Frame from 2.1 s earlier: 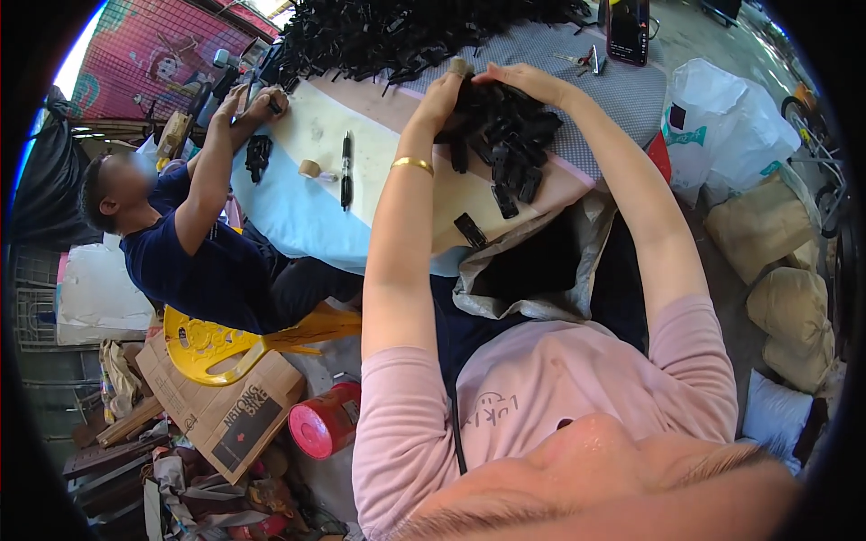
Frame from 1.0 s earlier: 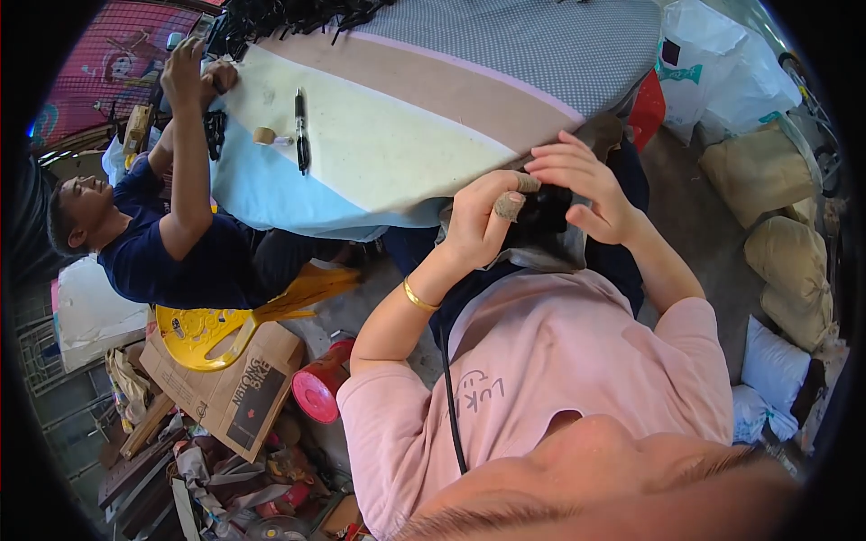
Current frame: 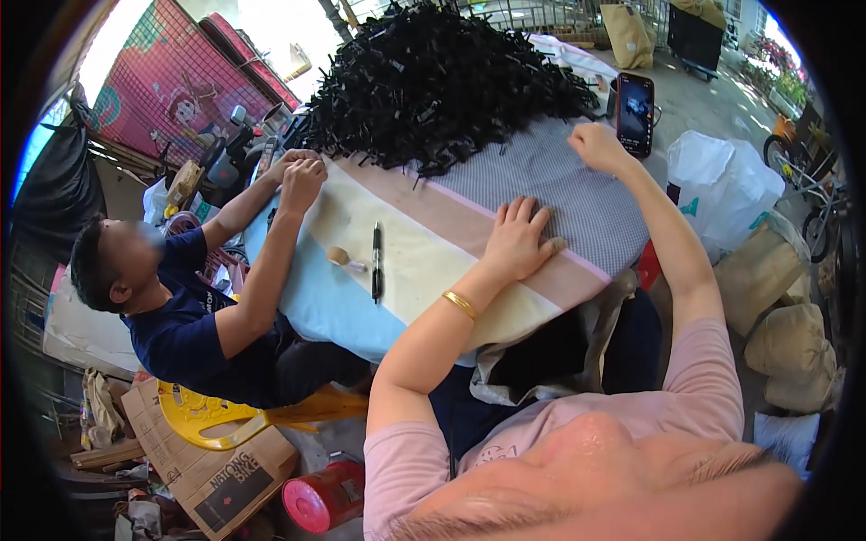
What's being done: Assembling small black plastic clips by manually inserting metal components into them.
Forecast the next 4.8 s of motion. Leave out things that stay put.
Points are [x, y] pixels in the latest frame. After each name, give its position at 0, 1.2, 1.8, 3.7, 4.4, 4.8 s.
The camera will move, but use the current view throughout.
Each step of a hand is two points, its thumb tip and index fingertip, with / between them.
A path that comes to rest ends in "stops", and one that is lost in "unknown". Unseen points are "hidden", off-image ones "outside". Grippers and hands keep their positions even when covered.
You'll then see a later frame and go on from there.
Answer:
large heap of black plastic clips: [440, 88] [439, 83] [455, 93] [510, 160] stops
metal nail clipper: hidden hidden hidden hidden [579, 258] [585, 315]
black plastic clip: hidden hidden hidden hidden [555, 224] [566, 308]
left hand: [557, 244]/[544, 211] [443, 73]/[414, 77] [455, 101]/[430, 100] [522, 184]/[522, 191] [560, 246]/[552, 205] [568, 325]/[556, 299]
right hand: [571, 143]/[574, 145] [510, 44]/[506, 46] [507, 84]/[494, 72] [585, 215]/[576, 195] [578, 262]/[574, 219] [588, 313]/[586, 303]

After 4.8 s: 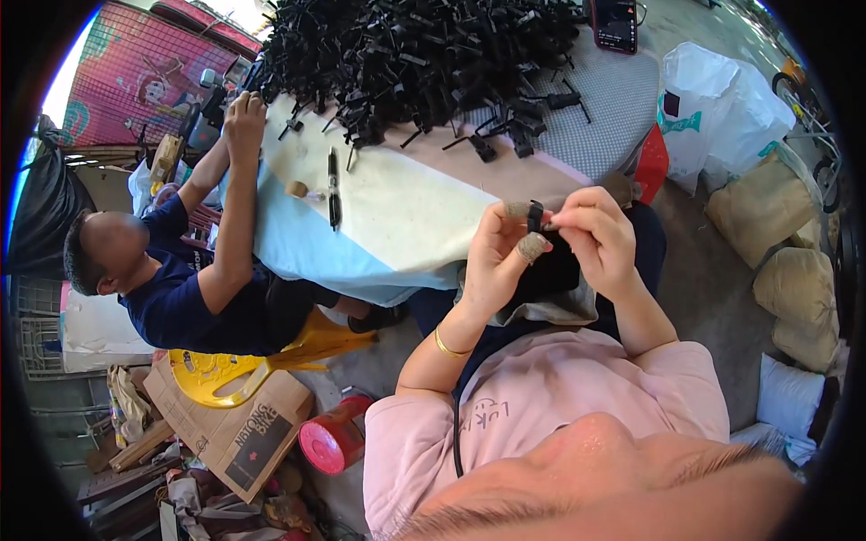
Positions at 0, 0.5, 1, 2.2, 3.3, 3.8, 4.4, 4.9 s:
metal nail clipper: [551, 225] [542, 255] [567, 259] [533, 248] [567, 281] [560, 283] [540, 268] [620, 247]
black plastic clip: [536, 218] [526, 244] [540, 248] [522, 236] [518, 254] [540, 286] [525, 270] [522, 281]
left hand: [540, 238]/[525, 208] [535, 267]/[525, 246] [549, 267]/[538, 240] [528, 258]/[518, 238] [504, 252]/[512, 223] [548, 312]/[549, 274] [536, 277]/[530, 259] [519, 307]/[521, 264]
right hand: [563, 223]/[559, 211] [551, 272]/[542, 258] [566, 258]/[564, 254] [539, 253]/[533, 247] [550, 288]/[560, 270] [535, 290]/[550, 276] [541, 268]/[535, 270] [623, 242]/[620, 226]

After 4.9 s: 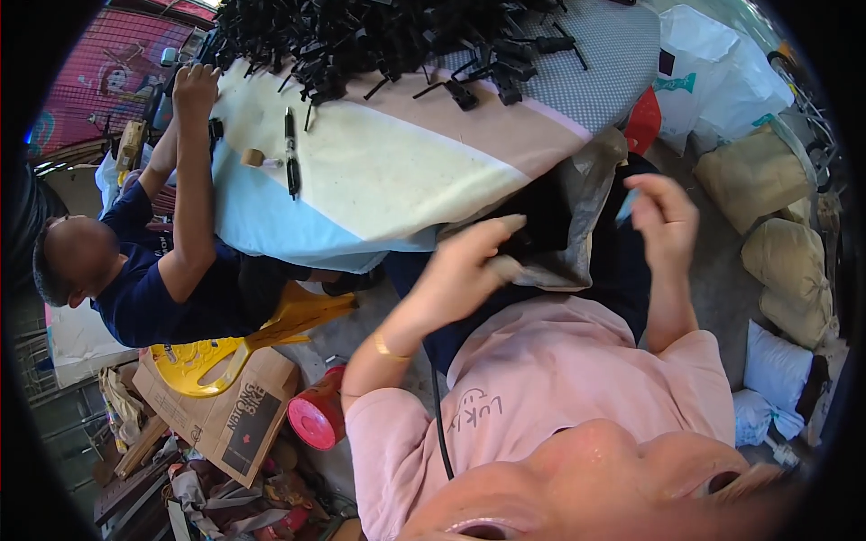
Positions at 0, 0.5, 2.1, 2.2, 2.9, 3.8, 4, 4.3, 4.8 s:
metal nail clipper: [628, 206] [808, 281] [615, 210] [615, 211] [620, 219] [560, 209] [545, 216] [543, 225] [547, 226]
black plastic clip: [461, 95] [461, 95] [461, 95] [461, 95] [460, 79] [544, 217] [535, 211] [535, 214] [535, 218]
left hand: [513, 272]/[514, 222] [160, 507]/[142, 496] outside/[249, 495] outside/[247, 482] [442, 95]/[462, 58] [551, 237]/[536, 206] [540, 228]/[527, 202] [539, 234]/[529, 210] [533, 232]/[526, 221]

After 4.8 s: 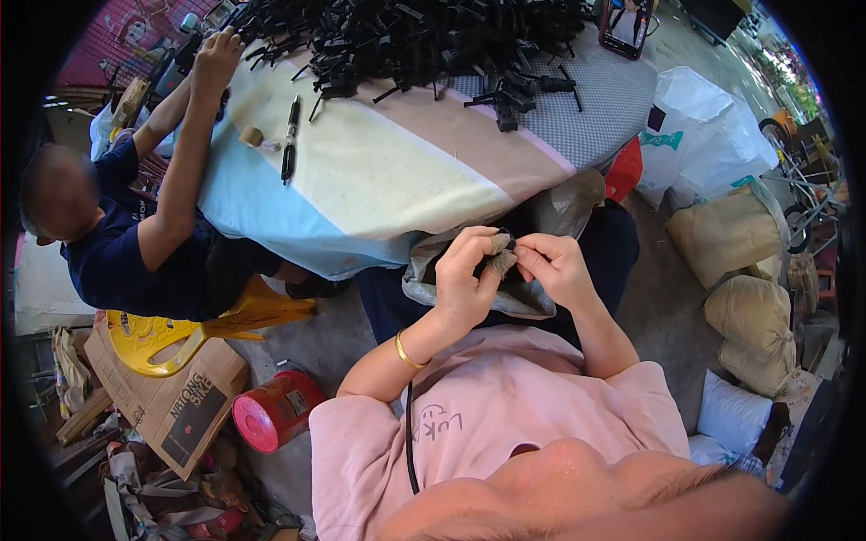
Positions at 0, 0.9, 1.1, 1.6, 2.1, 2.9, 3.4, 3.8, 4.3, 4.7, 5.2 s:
metal nail clipper: [517, 252] [539, 268] [535, 264] [536, 269] [533, 208] [521, 117] [523, 142] [504, 243] [510, 246] [503, 244] [524, 265]
black plastic clip: [507, 242] [506, 274] [505, 274] [507, 270] [511, 272] [523, 292] hidden hidden hidden hidden hidden
black plastic clip: [506, 116] [506, 116] [506, 116] [506, 116] [506, 116] [509, 116] [494, 140] [487, 249] [487, 236] [490, 237] [471, 246]
left hand: [503, 256]/[498, 244] [515, 298]/[519, 256] [519, 285]/[517, 253] [519, 281]/[518, 258] [519, 269]/[517, 254] [522, 294]/[531, 285] [509, 272]/[508, 239] [463, 243]/[495, 230] [490, 257]/[486, 232] [489, 259]/[481, 236] [469, 247]/[475, 221]
right hand: [515, 251]/[511, 254] [513, 280]/[526, 265] [518, 273]/[522, 261] [531, 272]/[523, 270] [532, 264]/[520, 257] [502, 133]/[528, 121] [515, 158]/[510, 137] [513, 249]/[500, 224] [517, 249]/[507, 238] [502, 250]/[499, 246] [515, 274]/[520, 258]

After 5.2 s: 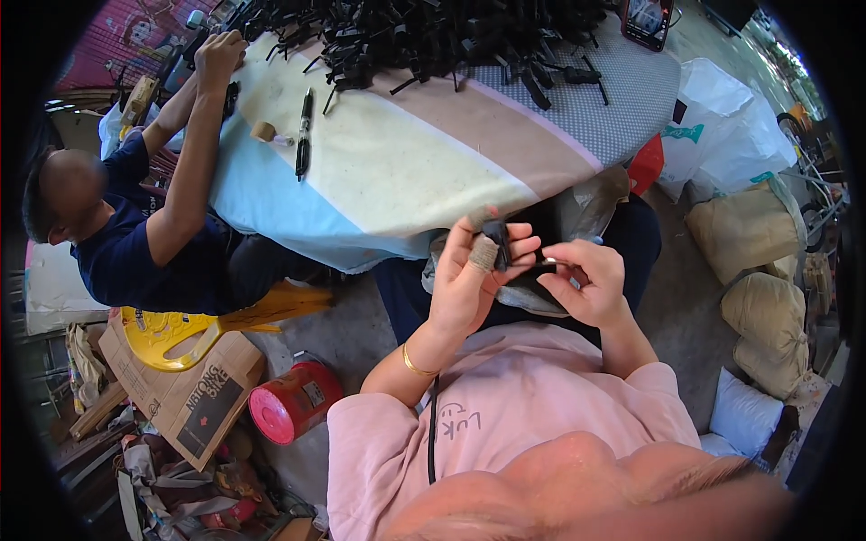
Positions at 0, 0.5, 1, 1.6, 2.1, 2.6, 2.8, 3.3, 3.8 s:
metal nail clipper: [551, 262] [550, 259] [531, 263] [579, 135] [547, 154] [537, 235] [541, 253] [554, 227] [556, 257]
black plastic clip: [497, 242] [527, 261] [518, 256] hidden hidden hidden hidden hidden hidden
black plastic clip: [536, 92] [536, 92] [536, 92] [536, 92] [516, 160] [518, 246] [525, 265] [510, 246] [530, 276]
black plastic clip: hidden hidden hidden hidden [498, 128] [482, 159] stops
left hand: [494, 244]/[500, 216] [537, 286]/[531, 233] [527, 272]/[524, 249] [526, 281]/[515, 232] [486, 235]/[515, 222] [470, 229]/[528, 228] [481, 263]/[533, 236] [512, 259]/[504, 231] [525, 288]/[523, 262]
right hand: [541, 272]/[546, 256] [534, 271]/[539, 259] [537, 265]/[530, 263] [556, 145]/[574, 121] [544, 173]/[534, 147] [548, 236]/[534, 219] [550, 253]/[536, 234] [545, 242]/[536, 212] [538, 260]/[530, 245]

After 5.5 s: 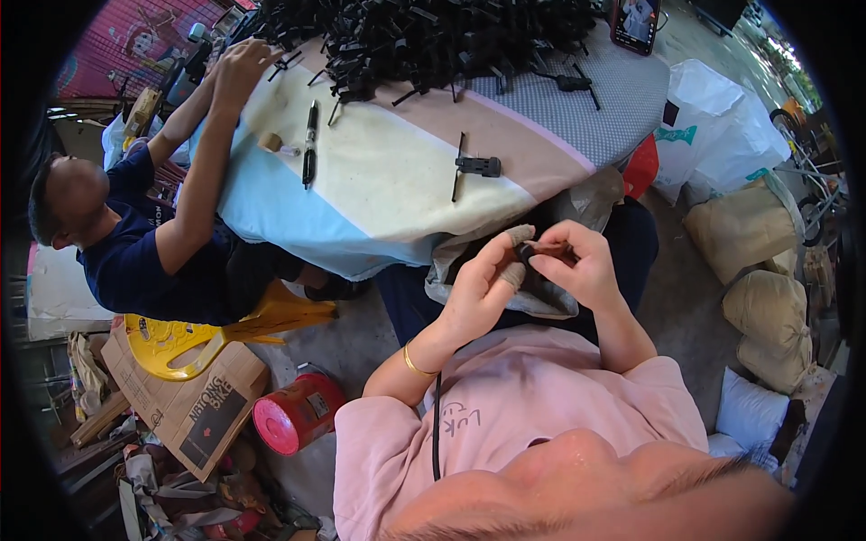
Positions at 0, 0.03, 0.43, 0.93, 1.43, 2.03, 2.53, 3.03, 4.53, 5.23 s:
metal nail clipper: [548, 248] [547, 249] [527, 258] [530, 262] [563, 256] [562, 271] [580, 283] [554, 249] [546, 395] [563, 253]
black plastic clip: [526, 252] [525, 257] [510, 251] [513, 263] [517, 234] hidden hidden hidden hidden hidden
black plastic clip: [479, 166] [479, 166] [479, 166] [479, 166] [479, 166] [479, 166] [518, 198] [533, 256] [515, 262] [540, 255]
left hand: [519, 267]/[523, 234] [522, 272]/[526, 235] [520, 266]/[517, 237] [519, 265]/[516, 249] [511, 242]/[515, 222] [497, 226]/[509, 194] [517, 215]/[527, 177] [545, 274]/[552, 235] [525, 274]/[510, 223] [534, 269]/[528, 211]
right hand: [534, 264]/[541, 252] [532, 263]/[539, 250] [535, 256]/[522, 253] [530, 261]/[522, 260] [563, 253]/[557, 248] [548, 281]/[554, 249] [543, 283]/[557, 257] [534, 266]/[541, 246] [544, 439]/[473, 389] [536, 267]/[548, 237]

